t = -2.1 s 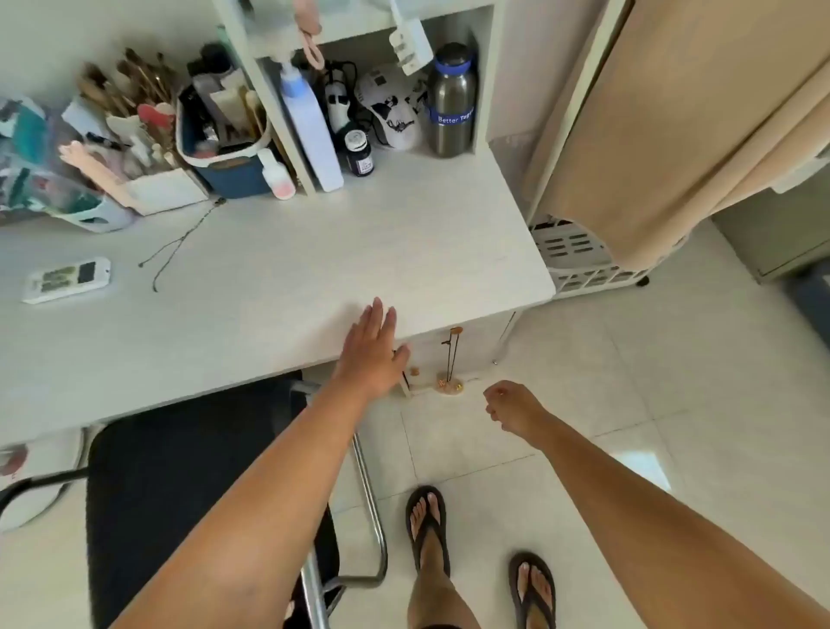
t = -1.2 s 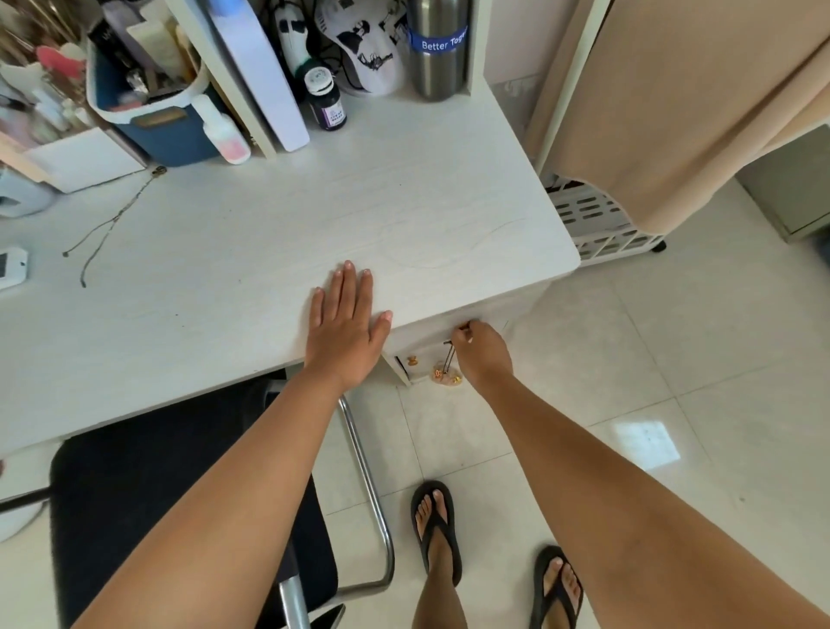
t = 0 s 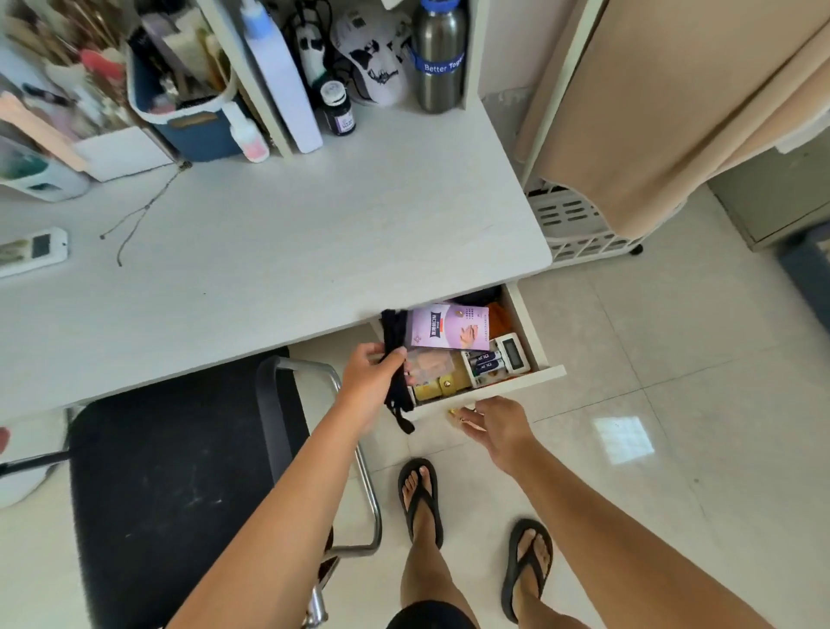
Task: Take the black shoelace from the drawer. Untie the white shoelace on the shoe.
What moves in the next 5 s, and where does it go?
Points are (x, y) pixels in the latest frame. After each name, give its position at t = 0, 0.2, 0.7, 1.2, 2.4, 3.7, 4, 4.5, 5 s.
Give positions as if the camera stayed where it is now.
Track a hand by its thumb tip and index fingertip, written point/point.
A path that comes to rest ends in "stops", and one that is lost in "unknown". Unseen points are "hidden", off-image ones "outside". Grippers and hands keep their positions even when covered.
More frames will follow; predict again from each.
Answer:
white desk drawer: (464, 350) (455, 321) (441, 303) (441, 303) hidden hidden hidden hidden hidden
bundled black shoelace: (396, 363) (354, 345) (273, 299) (579, 584) hidden outside outside outside outside
left hand: (408, 350)/(398, 352) (378, 341)/(382, 348) (345, 318)/(348, 326) (420, 498)/(443, 478) outside outside outside outside outside
right hand: (475, 406)/(466, 401) (461, 360)/(455, 350) (408, 315)/(400, 315) (445, 424)/(438, 434) outside outside outside outside outside

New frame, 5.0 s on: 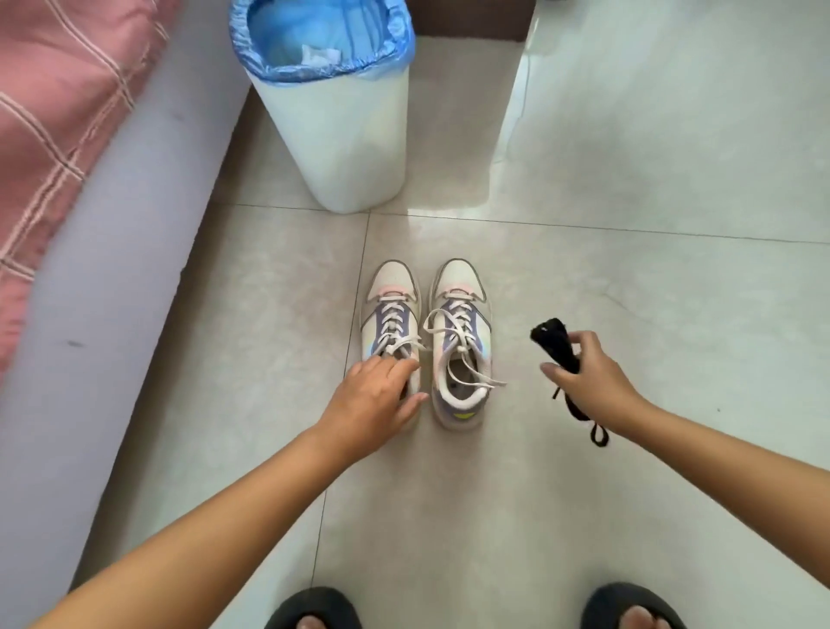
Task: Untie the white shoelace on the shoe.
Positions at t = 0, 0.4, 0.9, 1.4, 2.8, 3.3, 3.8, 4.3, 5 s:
white and purple sneaker: (392, 331) (396, 326) (396, 358) (396, 358) (396, 358) (396, 358) (396, 358) (396, 358) (403, 362)
white and purple sneaker: (459, 342) (459, 342) (518, 347) stops
left hand: (423, 397)/(413, 379) (411, 367)/(403, 337) (379, 356)/(374, 357) (364, 344)/(367, 351) (367, 335)/(367, 328) (358, 307)/(362, 313) (392, 324)/(391, 326) (391, 360)/(376, 357) (371, 348)/(362, 334)
right hand: (537, 363)/(550, 342) (485, 378)/(499, 366) (532, 347)/(547, 334) (383, 346)/(383, 342) (396, 355)/(395, 334) (397, 351)/(397, 334) (397, 352)/(397, 335) (396, 351)/(396, 336) (411, 359)/(406, 338)

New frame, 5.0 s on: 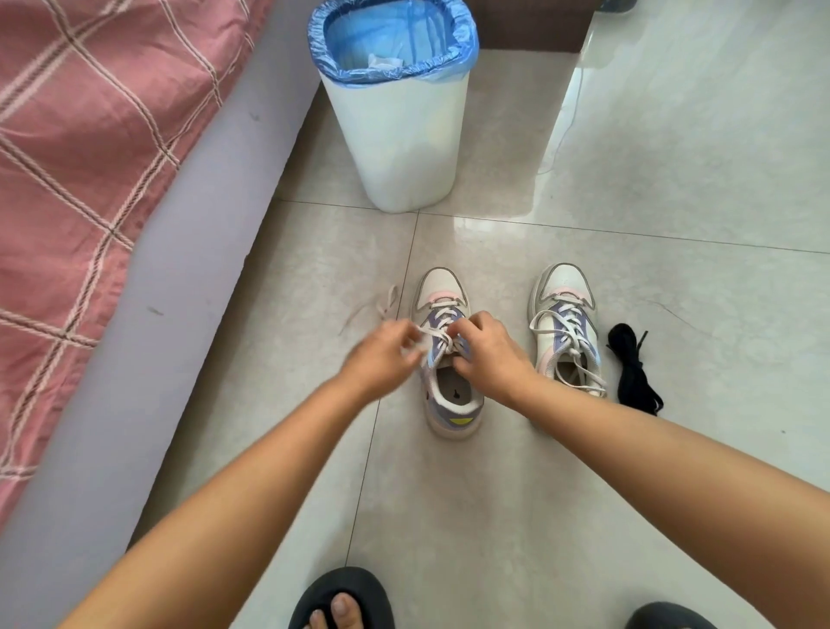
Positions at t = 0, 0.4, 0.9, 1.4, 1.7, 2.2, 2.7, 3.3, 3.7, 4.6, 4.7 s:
white and purple sneaker: (447, 354) (449, 356) (452, 361) (457, 362) (457, 362) (457, 362) (453, 369) (450, 370) (449, 370) (441, 372) (440, 372)
white shoelace: (438, 332) (448, 334) (452, 335) (460, 332) (462, 342) (464, 341) (448, 347) (433, 350) (446, 347) (421, 355) (423, 356)
left hand: (417, 339)/(408, 325) (425, 355)/(415, 326) (425, 370)/(444, 349) (427, 319)/(432, 321) (358, 317)/(361, 324) (454, 342)/(440, 355) (411, 350)/(413, 332) (389, 356)/(372, 340) (431, 389)/(426, 378) (321, 374)/(331, 365) (338, 371)/(348, 356)
right hand: (454, 354)/(450, 333) (472, 350)/(475, 325) (472, 377)/(463, 346) (488, 333)/(485, 335) (585, 277)/(579, 274) (483, 376)/(492, 354) (482, 363)/(485, 355) (480, 352)/(492, 344) (458, 381)/(467, 387) (462, 405)/(478, 393) (467, 412)/(485, 400)

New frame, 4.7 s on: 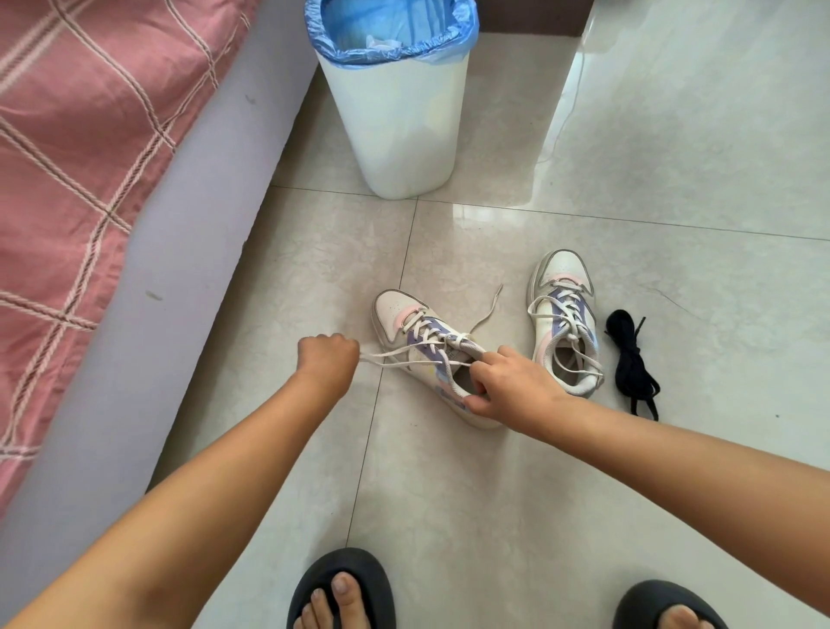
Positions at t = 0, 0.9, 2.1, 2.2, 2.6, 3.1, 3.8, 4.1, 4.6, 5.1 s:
white shoelace: (421, 342) (436, 343) (431, 342) (434, 342) (428, 336) (437, 342) (438, 333) (446, 345) stops
left hand: (337, 357)/(348, 343) (422, 362)/(416, 355) (428, 390)/(413, 385) (428, 398)/(413, 390) (430, 378)/(416, 377) (429, 381)/(415, 381) (425, 373)/(411, 373) (426, 369)/(414, 370) (424, 365)/(412, 369) (433, 355)/(432, 357)
right hand: (466, 396)/(483, 385) (466, 366)/(464, 352) (441, 372)/(444, 386) (443, 369)/(441, 376) (460, 362)/(460, 357) (466, 383)/(459, 389) (439, 363)/(440, 361) (511, 437)/(505, 433) (504, 433)/(492, 421) (453, 367)/(466, 348)

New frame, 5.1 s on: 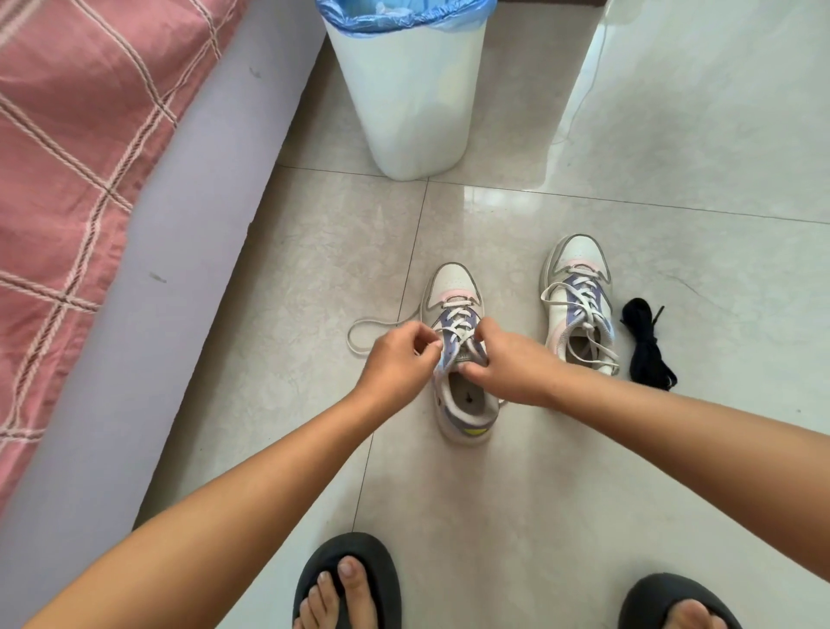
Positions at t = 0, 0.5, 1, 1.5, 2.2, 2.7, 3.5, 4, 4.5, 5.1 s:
white and purple sneaker: (459, 353) (462, 369) (467, 367) (464, 365) (461, 348) (460, 345) (463, 336) (463, 336) (465, 336) (442, 355)
white shoelace: (458, 326) (460, 343) (466, 341) (454, 334) (457, 325) (458, 322) (456, 313) (454, 314) (446, 315) (438, 324)
left hand: (442, 342)/(441, 344) (427, 368)/(405, 353) (460, 347)/(447, 362) (423, 356)/(418, 341) (423, 337)/(430, 339) (452, 340)/(442, 341) (427, 374)/(434, 364) (438, 363)/(438, 353) (456, 366)/(448, 348) (437, 340)/(422, 333)
right hand: (463, 355)/(476, 335) (500, 358)/(511, 340) (483, 365)/(490, 343) (493, 351)/(485, 337) (469, 352)/(484, 344) (468, 350)/(481, 339) (478, 341)/(488, 330) (477, 340)/(488, 331) (478, 340)/(489, 331) (453, 362)/(448, 364)

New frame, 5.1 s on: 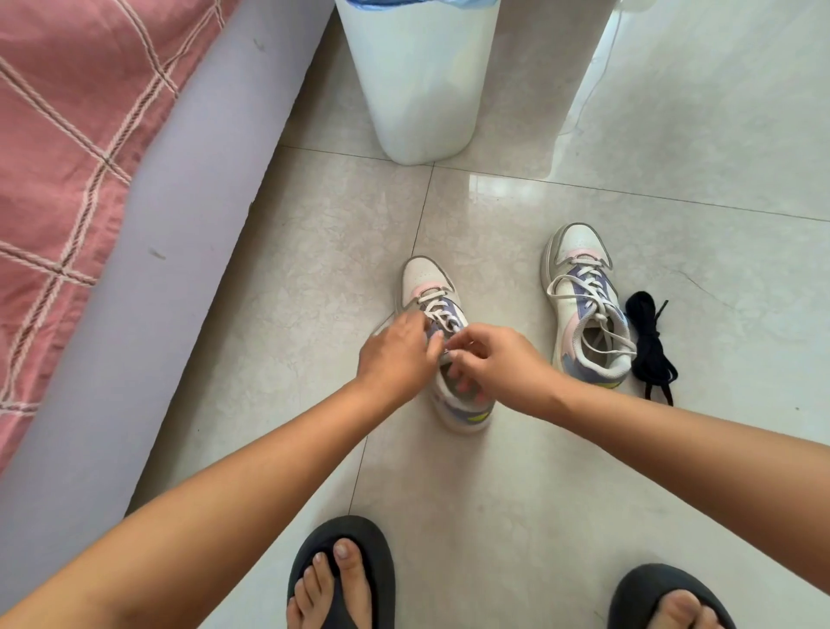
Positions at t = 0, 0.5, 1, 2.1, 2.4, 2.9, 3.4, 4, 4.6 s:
white and purple sneaker: (444, 342) (439, 347) (442, 345) (445, 346) (445, 346) (443, 342) (443, 343) (456, 346) (459, 349)
white shoelace: (440, 311) (439, 317) (443, 314) (461, 309) (449, 314) (463, 296) (443, 304) (452, 311) (447, 310)
left hand: (439, 328)/(423, 321) (431, 351)/(430, 328) (431, 349)/(427, 328) (432, 349)/(421, 333) (434, 350)/(422, 332) (434, 349)/(422, 336) (437, 333)/(426, 310) (423, 339)/(442, 316) (449, 328)/(427, 315)
right hand: (455, 349)/(450, 351) (453, 325)/(461, 332) (461, 312)/(474, 314) (519, 266)/(526, 274) (463, 329)/(470, 331) (568, 201)/(573, 200) (441, 332)/(448, 294) (495, 335)/(470, 317) (471, 334)/(468, 322)

